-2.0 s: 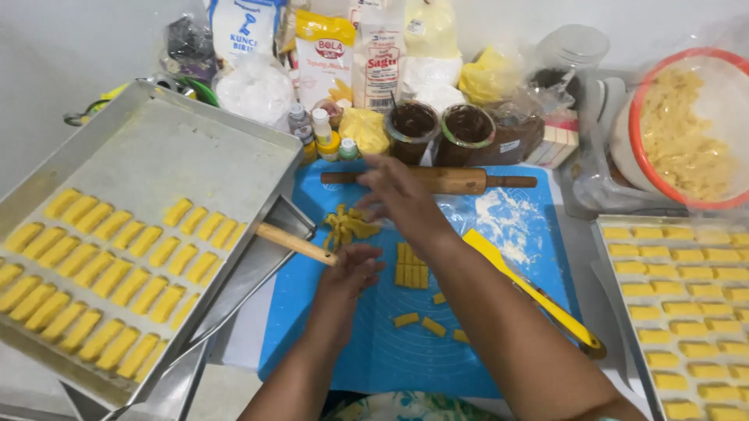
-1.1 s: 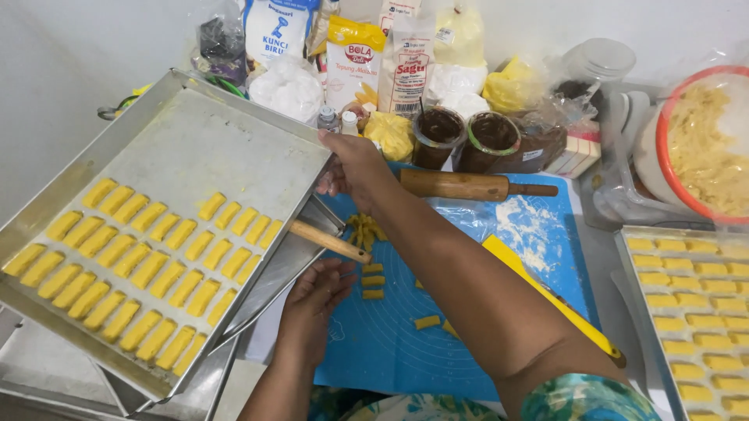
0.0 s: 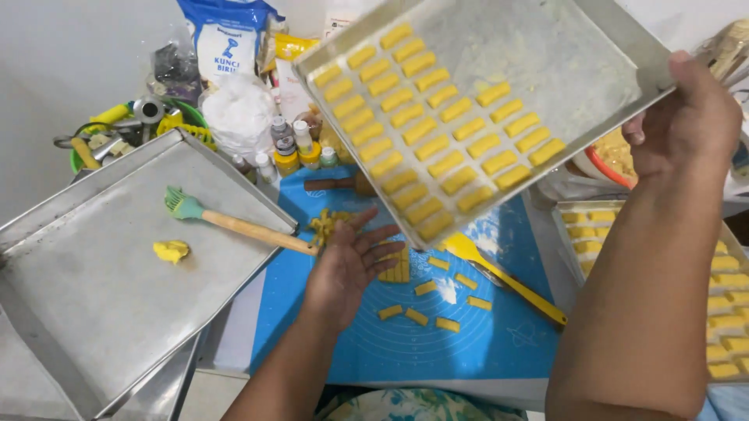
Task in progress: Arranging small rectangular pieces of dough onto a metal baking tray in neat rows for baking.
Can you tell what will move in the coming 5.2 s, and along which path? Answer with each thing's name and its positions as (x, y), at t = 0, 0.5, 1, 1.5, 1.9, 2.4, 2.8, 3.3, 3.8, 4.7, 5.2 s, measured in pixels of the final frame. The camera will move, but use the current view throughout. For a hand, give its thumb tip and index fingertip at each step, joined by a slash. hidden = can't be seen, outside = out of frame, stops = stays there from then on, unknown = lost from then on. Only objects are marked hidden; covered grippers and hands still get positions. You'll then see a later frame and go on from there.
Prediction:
metal baking tray partly filled with dough pieces: (480, 99) (506, 191) (466, 194) (412, 147) (405, 143) (407, 146) (402, 146) (402, 149) (411, 153) (411, 156) (418, 159)
small rectangular dough piece: (466, 281) (466, 281) (466, 281) (466, 281) (466, 281) (466, 281) (466, 281) (460, 273) (424, 233) (343, 145) (349, 153)
left hand: (343, 224)/(376, 209) (344, 246)/(384, 230) (368, 261)/(380, 238) (357, 240)/(360, 216) (346, 237)/(356, 214) (347, 238)/(358, 214) (346, 238)/(355, 213) (353, 237)/(356, 213) (367, 243)/(364, 214) (372, 248)/(364, 216) (374, 247)/(366, 215)
right hand: (676, 57)/(655, 74) (642, 80)/(640, 103) (574, 69)/(570, 95) (523, 254)/(510, 254) (462, 284)/(452, 268) (457, 281)/(450, 272) (475, 276)/(473, 263) (462, 282)/(462, 271) (448, 224)/(450, 210) (351, 153)/(357, 145) (365, 152)/(356, 148)

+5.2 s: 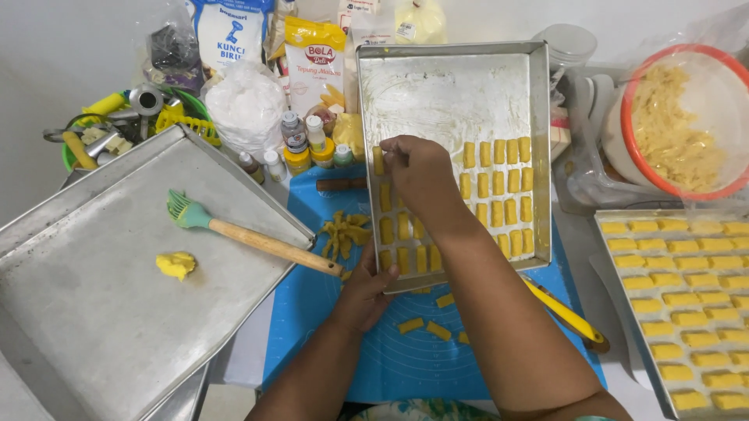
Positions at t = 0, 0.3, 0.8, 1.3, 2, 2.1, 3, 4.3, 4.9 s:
metal baking tray partly filled with dough pieces: (454, 166) (455, 166) (438, 156) (422, 149) (426, 150) (426, 150) (431, 155) (436, 162) (436, 162)
small rectangular dough piece: (378, 160) (378, 160) (365, 158) stops
small rectangular dough piece: (507, 316) (507, 316) (507, 316) (505, 314) (499, 315) hidden hidden (380, 149) (377, 158)
left hand: (401, 262)/(389, 223) (402, 262)/(390, 223) (389, 258)/(381, 221) (382, 258)/(379, 223) (383, 257)/(381, 225) (384, 258)/(381, 225) (386, 258)/(384, 225) (393, 258)/(382, 221) (394, 257)/(385, 220)
right hand: (391, 156)/(381, 151) (392, 155)/(382, 154) (469, 171)/(458, 152) (520, 314)/(508, 296) (500, 323)/(492, 314) (501, 324)/(490, 307) (524, 341)/(493, 311) (384, 155)/(382, 137) (393, 153)/(385, 143)

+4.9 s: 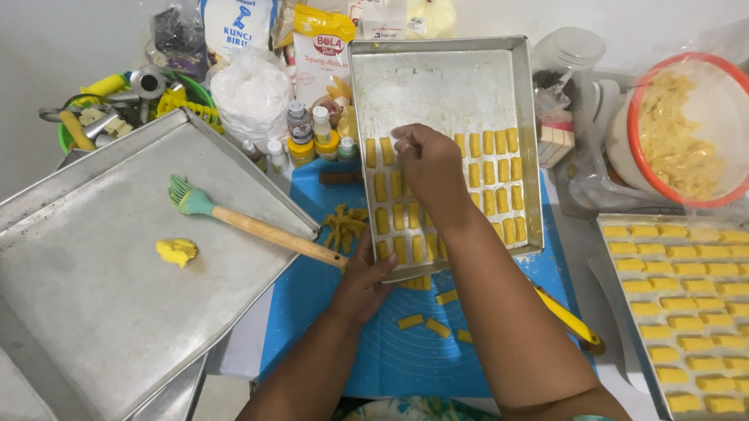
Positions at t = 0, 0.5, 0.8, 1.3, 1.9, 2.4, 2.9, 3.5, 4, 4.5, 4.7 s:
metal baking tray partly filled with dough pieces: (445, 158) (444, 158) (432, 151) (425, 145) (428, 147) (428, 147) (435, 153) (440, 154) (440, 155) (431, 147) (427, 146)
small rectangular dough piece: (371, 153) (371, 152) (361, 151) (355, 150) (357, 150) (357, 149) (363, 152) (366, 152) (366, 153) (356, 150) (354, 150)
small rectangular dough piece: (386, 151) (385, 150) (375, 148) (370, 148) (371, 147) (371, 146) (377, 149) (380, 150) (380, 149) (371, 147) (369, 146)
small rectangular dough piece: (463, 269) (463, 269) (463, 269) (461, 269) (457, 267) (460, 267) (434, 213) (397, 137) (396, 146) (385, 144) (382, 143)
left hand: (399, 251)/(391, 214) (398, 251)/(386, 213) (394, 247)/(379, 210) (390, 246)/(376, 208) (391, 247)/(377, 210) (392, 249)/(377, 210) (398, 252)/(384, 213) (399, 253)/(385, 215) (401, 252)/(386, 212) (394, 250)/(378, 210) (393, 250)/(376, 209)
right hand: (402, 147)/(394, 137) (433, 145)/(425, 127) (484, 248)/(477, 235) (470, 276)/(466, 262) (456, 271)/(452, 255) (462, 272)/(461, 259) (460, 204)/(459, 182) (403, 144)/(402, 131) (411, 141)/(400, 137) (464, 197)/(453, 190) (492, 263)/(478, 257)

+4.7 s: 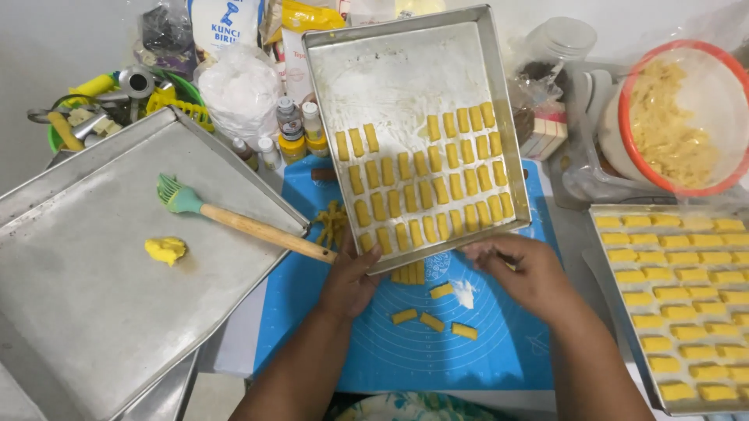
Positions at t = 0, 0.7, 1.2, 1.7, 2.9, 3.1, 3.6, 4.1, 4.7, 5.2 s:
right hand: (482, 256)/(468, 251) (447, 246)/(439, 237) (446, 255)/(442, 244) (459, 218)/(461, 196) (409, 135)/(408, 114) (410, 136)/(406, 114) (443, 177)/(435, 154) (457, 294)/(444, 279) (437, 300)/(432, 285) (432, 301)/(427, 292)

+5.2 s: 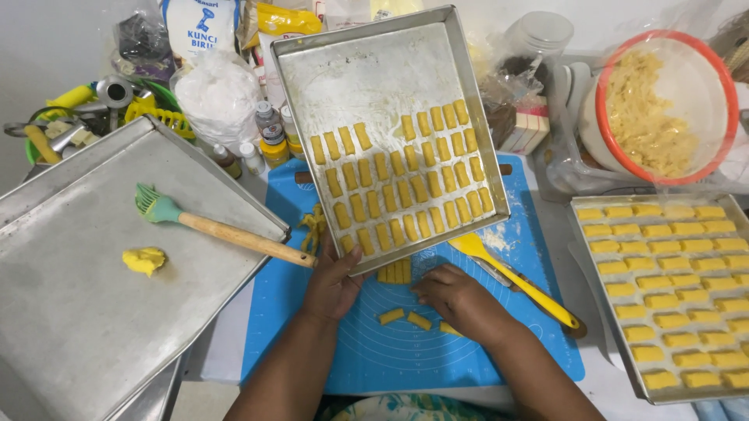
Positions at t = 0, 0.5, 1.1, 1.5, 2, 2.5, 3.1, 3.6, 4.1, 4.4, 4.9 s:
metal baking tray partly filled with dough pieces: (389, 139) (387, 139) (389, 139) (389, 141) (381, 136) (388, 137) (390, 138) (396, 141) (400, 147) (406, 149) (405, 151)
small rectangular dough piece: (423, 291) (430, 289) (432, 289) (426, 291) (442, 253) (441, 256) hidden hidden hidden (400, 133) (389, 129)
left hand: (360, 245)/(341, 206) (360, 244)/(344, 205) (361, 244)/(345, 203) (359, 248)/(344, 206) (355, 247)/(338, 205) (360, 241)/(344, 201) (362, 246)/(345, 209) (363, 247)/(347, 208) (370, 248)/(355, 208) stops
right hand: (416, 300)/(411, 291) (439, 295)/(433, 274) (438, 295)/(429, 273) (440, 304)/(421, 274) (442, 258)/(434, 247) (444, 261)/(441, 246) (439, 264)/(434, 248) (439, 268)/(429, 255) (444, 208)/(440, 182) (399, 144)/(400, 124) (391, 138)/(390, 125)

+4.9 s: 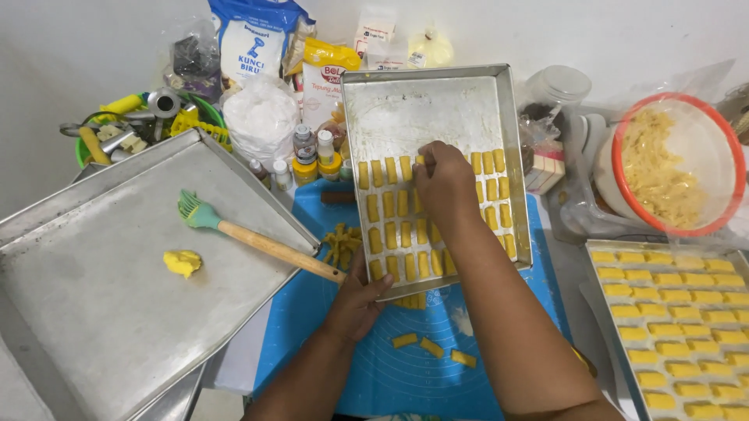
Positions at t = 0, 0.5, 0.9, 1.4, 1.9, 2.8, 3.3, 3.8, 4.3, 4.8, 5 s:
metal baking tray partly filled with dough pieces: (435, 182) (436, 181) (425, 172) (420, 168) (423, 171) (426, 176) (427, 176) (428, 175) (425, 173) stops
small rectangular dough piece: (432, 347) (432, 347) (432, 347) (433, 345) (427, 343) (428, 154) (426, 158) stops
right hand: (421, 169)/(421, 157) (434, 165)/(424, 160) (439, 241)/(428, 233) (431, 360)/(430, 329) (429, 350)/(427, 335) (434, 164)/(432, 160) (424, 160)/(432, 160) (436, 176)/(427, 153) (460, 174)/(453, 157) (480, 350)/(464, 330) (458, 370)/(453, 339)

